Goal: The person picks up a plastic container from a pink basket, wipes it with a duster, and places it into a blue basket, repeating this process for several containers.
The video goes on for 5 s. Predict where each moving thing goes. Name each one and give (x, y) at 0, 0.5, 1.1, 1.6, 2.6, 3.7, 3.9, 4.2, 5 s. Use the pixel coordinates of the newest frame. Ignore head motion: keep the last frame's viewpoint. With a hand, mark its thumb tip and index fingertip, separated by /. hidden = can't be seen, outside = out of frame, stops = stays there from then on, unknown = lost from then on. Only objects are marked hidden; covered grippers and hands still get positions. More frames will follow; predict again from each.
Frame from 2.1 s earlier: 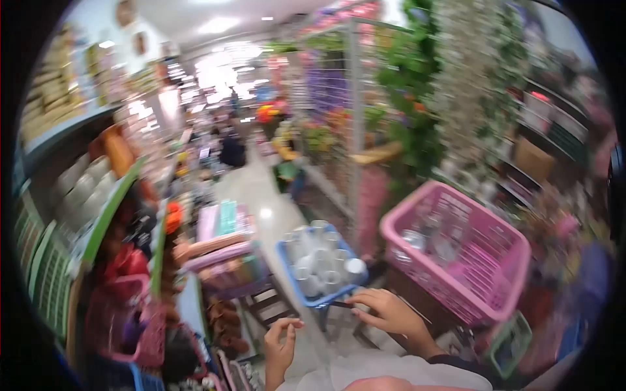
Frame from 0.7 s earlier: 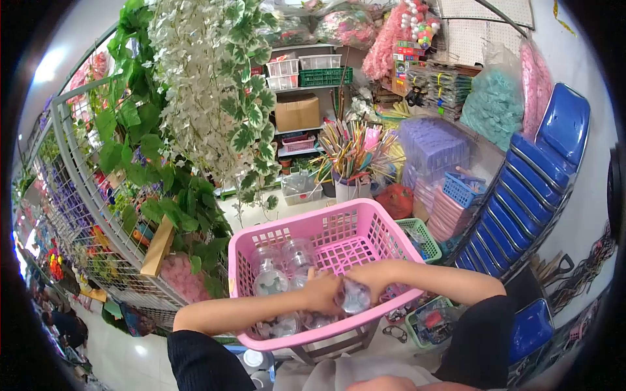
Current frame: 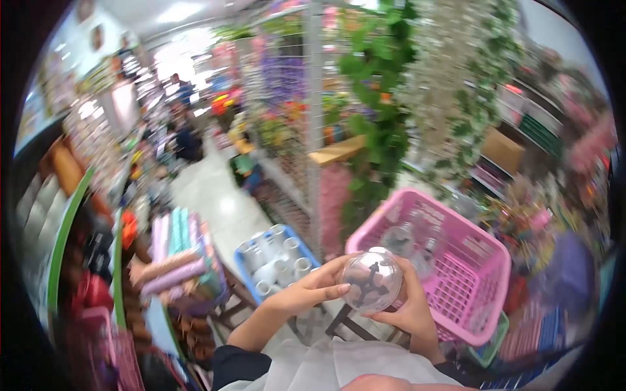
clear round plastic container: (372, 282) (246, 381) outside outside outside outside outside outside outside
brown and purple duster: (108, 372) (108, 372) (108, 372) (108, 372) outside outside outside outside outside
left hand: (351, 290)/(360, 254) outside/(230, 373) outside unknown
right hand: (365, 317)/(386, 255) outside/(230, 359) outside outside outside outside outside outside outside

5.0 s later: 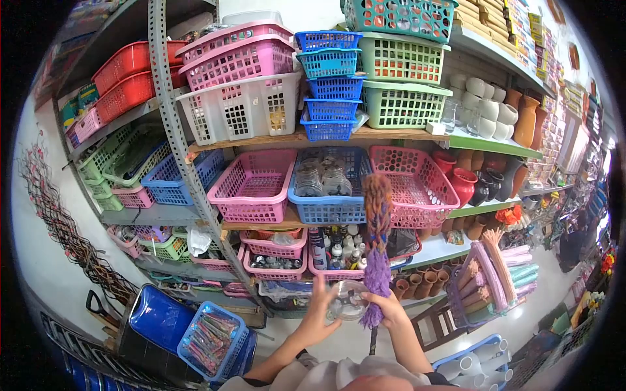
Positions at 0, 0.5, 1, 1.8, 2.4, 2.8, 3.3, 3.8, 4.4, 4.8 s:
clear round plastic container: (347, 300) (327, 299) (313, 299) (316, 282) (300, 272) (287, 272) (287, 271) (299, 271) (274, 272) (262, 271)
brown and purple duster: (378, 256) (375, 258) (343, 300) (332, 298) (322, 279) (303, 294) (311, 274) (336, 269) (302, 295) (286, 293)
left hand: (348, 315)/(347, 292) (321, 311)/(325, 293) (314, 308)/(314, 289) (308, 292)/(315, 277) (298, 279)/(299, 272) (293, 279)/(286, 267) (291, 277)/(285, 268) (294, 274)/(294, 262) (271, 275)/(281, 270) (261, 281)/(267, 275)
right hand: (362, 295)/(362, 282) (381, 299)/(395, 281) (375, 330)/(373, 316) (366, 324)/(364, 312) (353, 311)/(351, 296) (348, 312)/(339, 296) (344, 307)/(339, 288) (356, 307)/(359, 297) (343, 309)/(331, 293) (333, 298)/(317, 284)

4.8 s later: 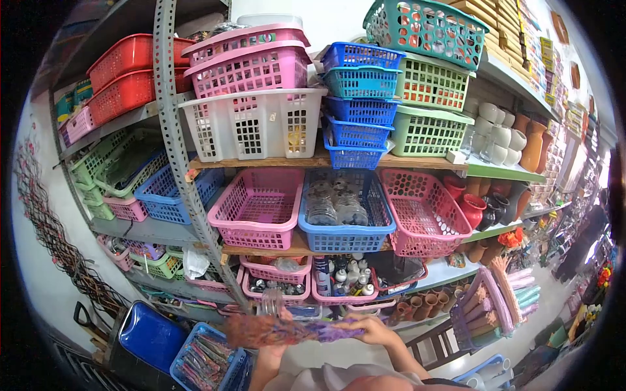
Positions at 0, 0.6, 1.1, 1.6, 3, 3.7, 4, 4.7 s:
clear round plastic container: (272, 306) (295, 309) (334, 296) (344, 265) (357, 213) hidden hidden hidden
brown and purple duster: (301, 331) (332, 316) (428, 241) (425, 226) (433, 228) stops
left hand: (270, 316)/(278, 310) (289, 310)/(294, 303) (334, 298)/(326, 285) (344, 267)/(335, 258) (362, 207)/(364, 207) (365, 207)/(366, 200) (387, 250)/(390, 248) outside
right hand: (350, 334)/(336, 322) (376, 337)/(362, 319) (441, 284)/(446, 260) (432, 228)/(433, 227) (372, 231)/(369, 225) (375, 229)/(374, 220) (400, 262)/(400, 250) outside

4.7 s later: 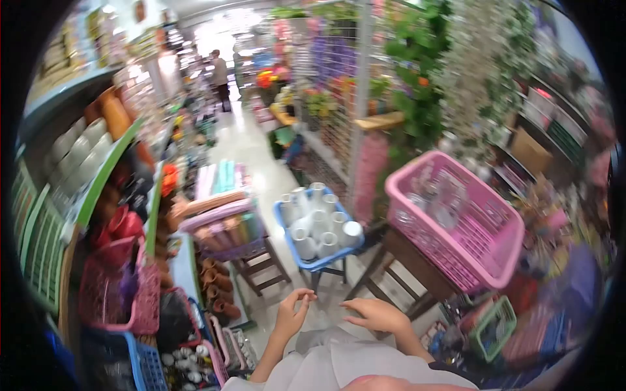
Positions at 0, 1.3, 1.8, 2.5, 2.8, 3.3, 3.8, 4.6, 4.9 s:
clear round plastic container: hidden (460, 201) (475, 180) (324, 213) (196, 293) (164, 376) (180, 388) (204, 361) (216, 354)
brown and purple duster: (128, 283) (128, 283) (128, 283) (128, 283) (128, 283) (128, 283) (123, 298) (186, 337) (199, 334)
left hand: (307, 297)/(310, 294) (446, 205)/(460, 187) (463, 185)/(477, 167) (324, 248)/(279, 189) (179, 331)/(194, 285) outside/(161, 372) outside/(176, 386) (210, 375)/(200, 365) (224, 368)/(212, 362)
right hand: (345, 320)/(343, 305) (459, 219)/(470, 199) (474, 198)/(483, 173) (349, 236)/(337, 187) (233, 296)/(193, 281) (141, 330)/(116, 332) (134, 298)/(127, 284) (229, 314)/(207, 314) (234, 304)/(212, 305)

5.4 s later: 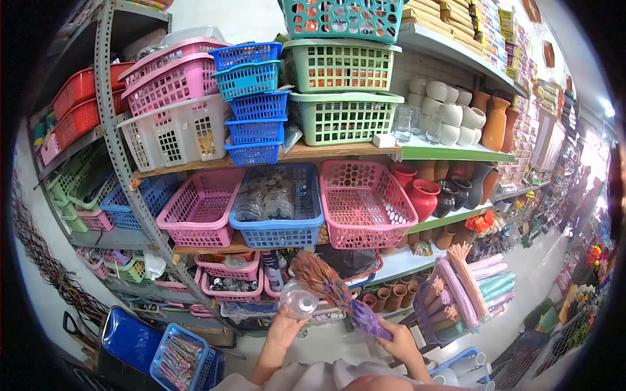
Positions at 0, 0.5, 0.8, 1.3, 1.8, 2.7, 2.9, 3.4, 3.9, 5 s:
clear round plastic container: (299, 299) (305, 308) (319, 311) (318, 315) (307, 309) (293, 296) (292, 297) (299, 301) (292, 302) (266, 280)
brown and purple duster: (347, 301) (354, 275) (349, 269) (345, 272) (356, 267) (330, 294) (315, 313) (310, 321) (335, 300) (296, 300)
left hand: (284, 305)/(296, 294) (300, 316)/(298, 297) (322, 329)/(316, 296) (329, 329)/(287, 298) (288, 312)/(305, 303) (278, 301)/(290, 292) (280, 300)/(292, 290) (309, 311)/(294, 290) (302, 308)/(291, 294) (247, 282)/(267, 277)
right hand: (376, 339)/(377, 320) (361, 315)/(370, 303) (345, 301)/(344, 298) (332, 312)/(337, 295) (358, 310)/(370, 291) (361, 331)/(358, 310) (360, 340)/(351, 321) (359, 346)/(346, 325) (374, 338)/(367, 314) (338, 323)/(328, 305)

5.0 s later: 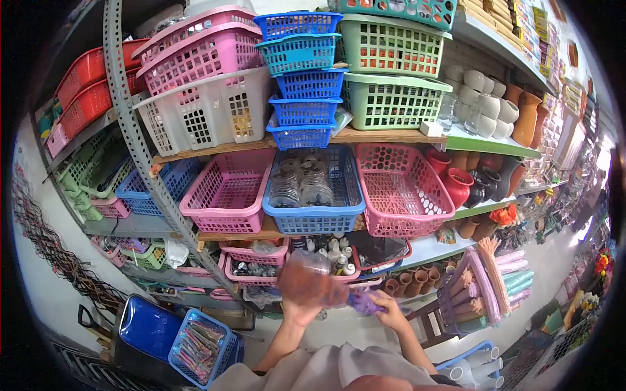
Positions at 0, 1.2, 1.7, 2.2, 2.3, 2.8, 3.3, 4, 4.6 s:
clear round plastic container: (308, 273) (274, 278) (298, 273) (336, 251) (343, 243) (346, 220) (347, 177) (345, 175) hidden
brown and purple duster: (339, 294) (299, 269) (316, 286) (410, 192) (412, 191) (407, 181) stops
left hand: (287, 275)/(309, 270) (280, 291)/(270, 276) (296, 294)/(291, 277) (335, 266)/(328, 250) (341, 256)/(330, 244) (341, 228)/(344, 215) (330, 180)/(312, 161) (332, 198)/(330, 186) (357, 250)/(362, 241)
right hand: (374, 314)/(366, 296) (353, 297)/(339, 275) (367, 306)/(353, 285) (426, 226)/(438, 209) (425, 212)/(433, 199) (381, 215)/(380, 182) (357, 192)/(353, 160) (347, 196)/(344, 181) (372, 261)/(378, 246)

